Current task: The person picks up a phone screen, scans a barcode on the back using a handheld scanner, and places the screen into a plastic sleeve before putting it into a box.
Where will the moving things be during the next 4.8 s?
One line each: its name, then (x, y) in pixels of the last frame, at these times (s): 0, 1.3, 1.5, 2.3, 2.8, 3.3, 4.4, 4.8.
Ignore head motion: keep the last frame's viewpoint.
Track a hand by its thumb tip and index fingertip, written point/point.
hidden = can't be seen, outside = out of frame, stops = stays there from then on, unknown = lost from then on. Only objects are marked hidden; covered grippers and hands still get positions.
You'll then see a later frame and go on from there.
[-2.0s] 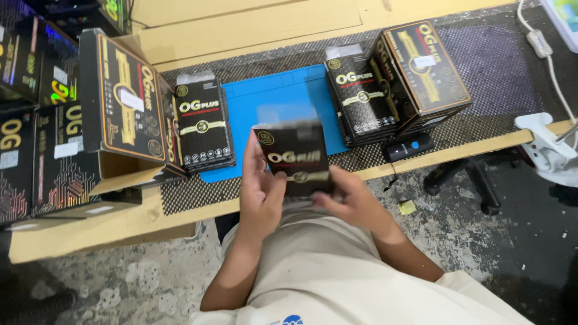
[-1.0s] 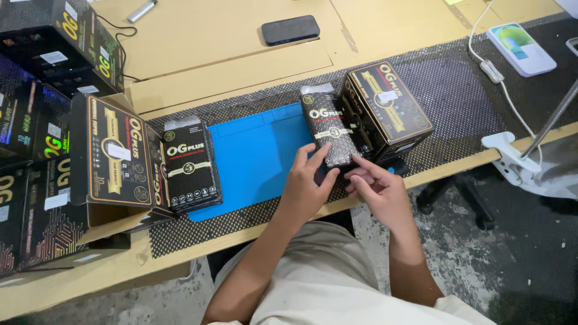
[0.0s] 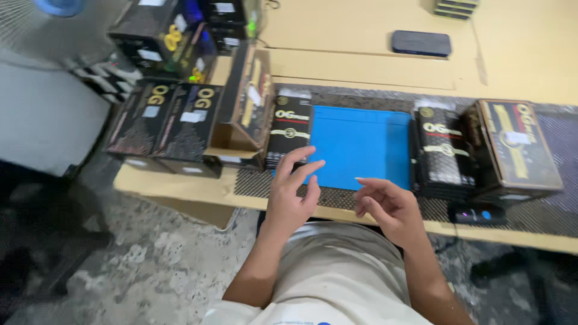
black OG Plus screen package: (291, 129) (287, 140) (317, 151) (348, 180) (359, 178) (358, 178) (341, 161) (333, 156)
clear plastic sleeve: hidden hidden hidden (408, 173) (414, 176) (421, 189) (459, 189) (402, 165)
phone screen with printed protective film: hidden hidden hidden hidden hidden hidden (457, 191) (398, 171)
left hand: (313, 176)/(327, 163) (281, 172)/(293, 163) (289, 192)/(308, 185) (327, 218)/(324, 181) (347, 199)/(353, 165) (344, 195)/(350, 163) (344, 181)/(345, 168) (350, 200)/(352, 172)
right hand: (366, 200)/(359, 181) (311, 183)/(307, 177) (341, 171)/(334, 146) (402, 182)/(374, 180) (405, 189)/(383, 180) (421, 198)/(395, 180) (506, 203)/(483, 184) (439, 147)/(426, 158)

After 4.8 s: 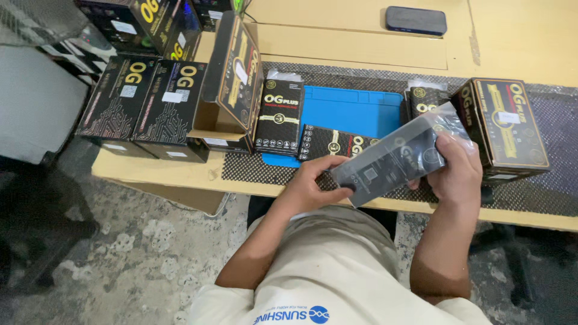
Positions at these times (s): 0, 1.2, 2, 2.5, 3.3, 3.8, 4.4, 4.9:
clear plastic sleeve: (402, 155) (385, 130) (357, 130) (343, 151) (383, 156) (387, 155) (390, 180) (392, 169)
phone screen with printed protective film: (397, 161) (379, 142) (363, 129) (363, 128) (393, 156) (425, 156) (433, 178) (438, 172)
left hand: (349, 189)/(351, 162) (342, 174)/(348, 165) (346, 175)/(346, 163) (339, 173)/(338, 159) (334, 169)/(336, 156) (325, 158)/(327, 147) (347, 174)/(349, 164) (348, 167)/(347, 159)
right hand: (440, 138)/(425, 149) (420, 92)/(408, 109) (357, 124)/(362, 124) (346, 168)/(346, 156) (419, 149)/(412, 160) (461, 155)/(447, 163) (466, 169)/(456, 178) (474, 168)/(465, 174)

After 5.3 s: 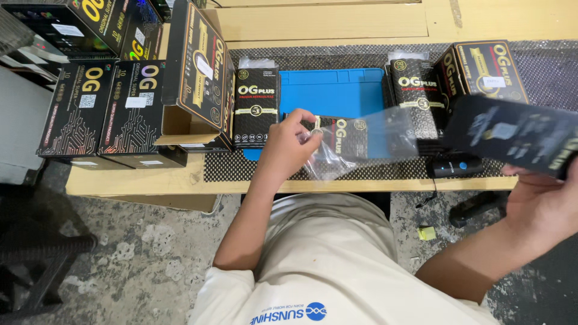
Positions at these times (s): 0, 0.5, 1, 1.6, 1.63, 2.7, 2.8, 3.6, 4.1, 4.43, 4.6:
clear plastic sleeve: (359, 143) (342, 139) (324, 125) (303, 95) stops
phone screen with printed protective film: (515, 135) (376, 115) (343, 96) (381, 81) (377, 85) (341, 110) (339, 109) (328, 106) (322, 102) stops
left hand: (319, 135)/(314, 126) (313, 124)/(305, 120) (323, 164)/(311, 142) (336, 151)/(328, 119) (332, 151)/(328, 120) (328, 156)/(332, 145) (328, 156)/(332, 144) (330, 160)/(326, 151) (329, 157)/(320, 151) (325, 154)/(318, 145) (323, 155)/(316, 142)
right hand: (574, 157)/(536, 145) (407, 128)/(390, 117) (379, 100)/(363, 97) (426, 84)/(401, 83) (422, 82)/(401, 81) (378, 68)/(369, 61) (376, 68)/(370, 62) (327, 97)/(329, 104) (332, 211)/(331, 206) (360, 208)/(363, 207) (398, 175)/(396, 178)

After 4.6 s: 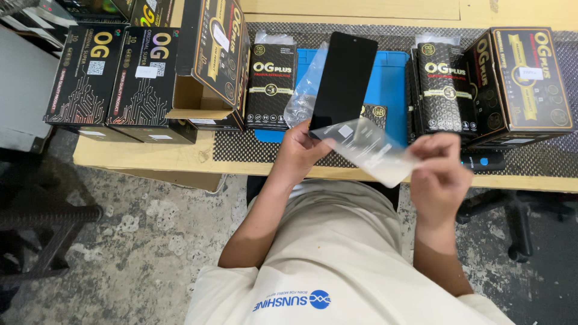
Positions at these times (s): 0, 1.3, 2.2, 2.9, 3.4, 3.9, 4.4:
phone screen with printed protective film: (342, 87) (360, 106) (360, 107) stops
left hand: (338, 142)/(332, 127) (315, 124)/(313, 113) (315, 125)/(313, 114) (310, 127)/(308, 117) (309, 125)/(309, 115) (312, 123)/(311, 113) (314, 123)/(313, 114)
right hand: (417, 167)/(415, 171) (413, 143)/(410, 145) (414, 145)/(411, 149) (411, 149)/(408, 151) stops

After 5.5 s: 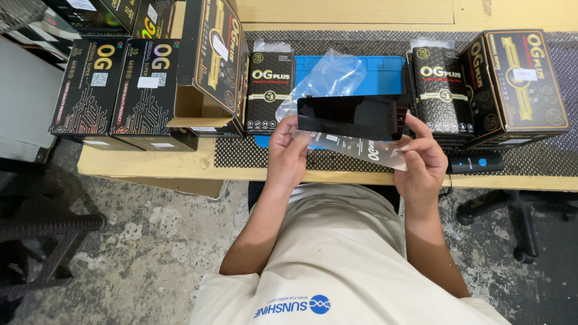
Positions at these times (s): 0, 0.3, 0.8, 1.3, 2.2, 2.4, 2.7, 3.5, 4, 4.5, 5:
phone screen with printed protective film: (352, 117) (352, 120) (353, 126) (350, 131) (356, 141) (356, 142) (356, 144) (356, 147) (357, 147) (356, 147) (370, 149)
left hand: (310, 131)/(307, 121) (310, 133)/(307, 121) (312, 139)/(310, 114) (306, 134)/(309, 112) (307, 128)/(312, 122) (308, 129)/(313, 123) (309, 128)/(314, 123) (309, 131)/(313, 122) (310, 132)/(313, 126) (307, 133)/(311, 127) (320, 137)/(305, 153)
right hand: (406, 152)/(404, 154) (411, 149)/(408, 144) (410, 145)/(413, 139) (407, 148)/(408, 145) (416, 148)/(413, 151) (417, 147)/(414, 153) (417, 147)/(413, 151) (423, 140)/(421, 142) (425, 141)/(422, 143) (423, 142)/(420, 146) (445, 139)/(440, 140)

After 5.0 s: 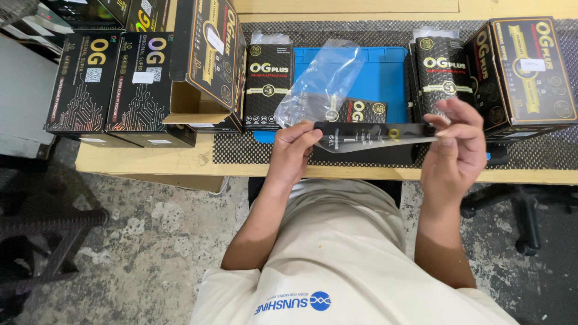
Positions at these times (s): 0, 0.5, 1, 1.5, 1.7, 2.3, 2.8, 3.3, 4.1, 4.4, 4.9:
phone screen with printed protective film: (370, 144) (371, 152) (362, 119) (351, 97) (353, 96) (336, 78) (359, 92) (360, 101) (371, 86) (352, 93) (306, 113)
left hand: (320, 132)/(304, 148) (319, 128)/(308, 141) (307, 123)/(305, 110) (316, 127)/(310, 113) (316, 127)/(308, 112) (312, 125)/(300, 111) (335, 141)/(323, 109) (341, 148)/(334, 117) (347, 149)/(327, 100) (348, 154)/(341, 105) (319, 130)/(316, 109)
right hand: (448, 133)/(442, 134) (439, 175)/(434, 179) (455, 173)/(448, 178) (325, 171)/(322, 118) (341, 156)/(343, 106) (353, 133)/(359, 109) (353, 134)/(353, 121) (357, 131)/(354, 121) (360, 129)/(358, 121) (346, 135)/(351, 114) (327, 146)/(330, 127)

